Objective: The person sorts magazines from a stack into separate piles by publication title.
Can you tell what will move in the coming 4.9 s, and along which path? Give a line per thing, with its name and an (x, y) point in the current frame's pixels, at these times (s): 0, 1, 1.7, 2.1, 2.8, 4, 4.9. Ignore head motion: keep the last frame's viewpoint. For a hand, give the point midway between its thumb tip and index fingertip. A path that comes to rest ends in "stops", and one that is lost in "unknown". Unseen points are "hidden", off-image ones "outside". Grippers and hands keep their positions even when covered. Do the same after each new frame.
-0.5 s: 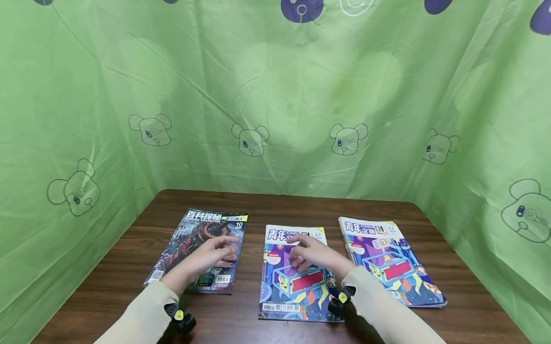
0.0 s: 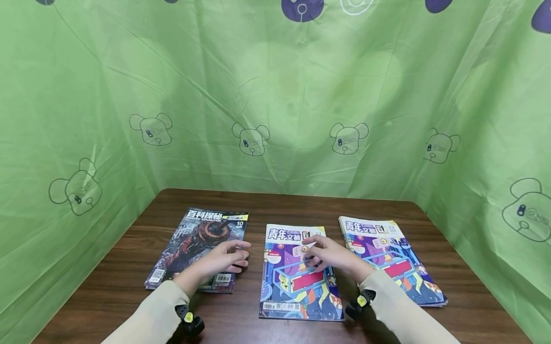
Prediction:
colorful illustrated magazine: (299, 269) (299, 269) (299, 269) (300, 267) (299, 266) (299, 261) (307, 254)
left hand: (245, 251) (258, 256) (261, 257) (261, 259) (266, 263) (264, 260) (271, 251)
right hand: (304, 248) (322, 256) (328, 260) (327, 260) (326, 261) (327, 259) (337, 253)

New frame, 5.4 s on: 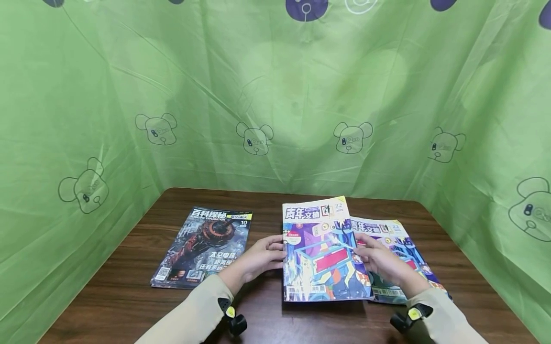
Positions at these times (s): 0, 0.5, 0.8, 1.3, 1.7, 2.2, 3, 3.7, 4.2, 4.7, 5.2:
colorful illustrated magazine: (322, 247) (335, 244) (347, 246) (363, 249) (374, 251) (387, 252) (394, 256) stops
left hand: (285, 246) (297, 243) (309, 246) (326, 249) (336, 251) (351, 258) (364, 267) (366, 269) (366, 270) (366, 270) (361, 266)
right hand: (352, 244) (365, 241) (376, 242) (392, 246) (401, 247) (416, 246) (425, 246) (424, 255) (423, 260) unknown

